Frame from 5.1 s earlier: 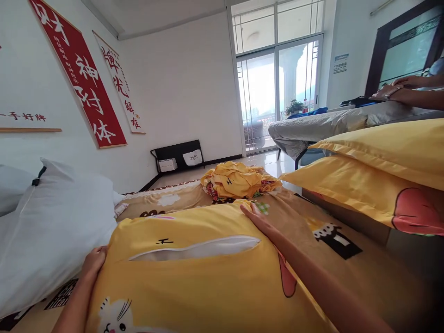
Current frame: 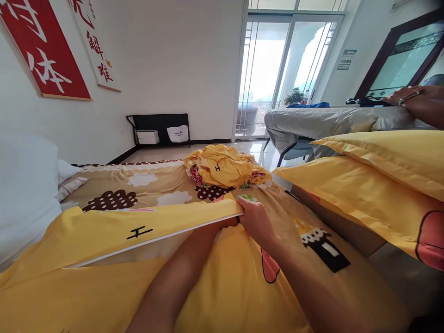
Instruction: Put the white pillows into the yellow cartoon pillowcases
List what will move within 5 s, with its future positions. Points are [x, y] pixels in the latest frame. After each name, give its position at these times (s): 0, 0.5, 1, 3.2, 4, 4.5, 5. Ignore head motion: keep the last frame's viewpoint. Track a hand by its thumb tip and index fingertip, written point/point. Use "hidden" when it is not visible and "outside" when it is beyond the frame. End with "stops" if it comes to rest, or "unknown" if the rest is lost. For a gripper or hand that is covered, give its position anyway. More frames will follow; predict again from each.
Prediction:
pillow in yellow cartoon pillowcase: [160, 276] [160, 272] [156, 280] [160, 271] [157, 277] [158, 275] [151, 262]
right hand: [246, 214]/[237, 212] [251, 219]/[243, 220] [247, 214]/[239, 213] [244, 216]/[236, 213] [245, 210]/[238, 210] [238, 217]/[234, 219] [235, 185]/[233, 192]

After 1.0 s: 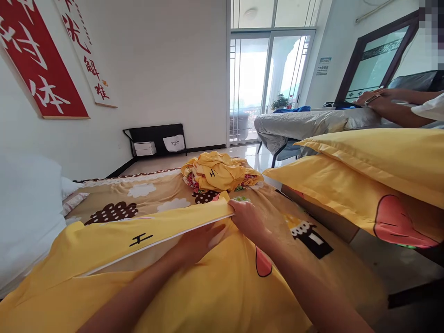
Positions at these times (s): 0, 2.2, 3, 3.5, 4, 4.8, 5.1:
pillow in yellow cartoon pillowcase: [160, 277] [163, 271] [161, 279] [162, 274] [154, 263] [144, 262] [142, 262]
right hand: [237, 213]/[231, 213] [236, 215]/[229, 213] [236, 210]/[230, 211] [230, 216]/[227, 218] [227, 188]/[226, 195] [250, 191]/[247, 196] [249, 192]/[247, 198]

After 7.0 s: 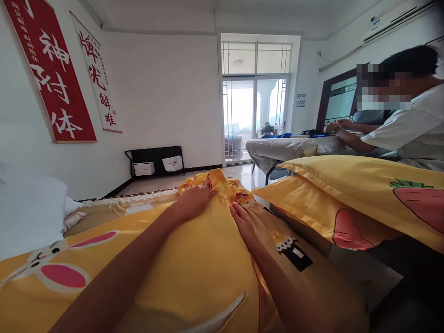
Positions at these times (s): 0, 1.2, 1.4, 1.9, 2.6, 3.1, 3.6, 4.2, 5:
pillow in yellow cartoon pillowcase: [142, 282] [146, 275] [145, 276] [147, 273] [149, 273] [151, 271] [149, 264] [134, 261] [112, 280]
left hand: [214, 191]/[210, 192] [220, 218]/[214, 214] [217, 220]/[216, 224] [224, 204]/[223, 214] [221, 201]/[214, 197] [219, 197]/[218, 202] [211, 182]/[210, 186] [180, 163]/[179, 168] [175, 183]/[174, 187]
right hand: [231, 205]/[230, 215] [229, 201]/[227, 207] [235, 201]/[233, 211] [230, 199]/[228, 209] [233, 209]/[231, 217] [229, 211]/[226, 219] [232, 208]/[231, 216] [221, 218]/[217, 219] [202, 273]/[205, 296]

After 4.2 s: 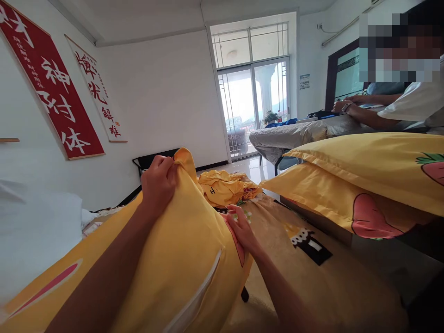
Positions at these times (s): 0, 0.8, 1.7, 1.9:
pillow in yellow cartoon pillowcase: [139, 268] [123, 287] [133, 282] [130, 295]
left hand: [174, 166]/[175, 171] [176, 186]/[176, 190] [182, 256]/[189, 239] [165, 282]/[166, 265]
right hand: [224, 217]/[222, 218] [212, 274]/[217, 298] unknown

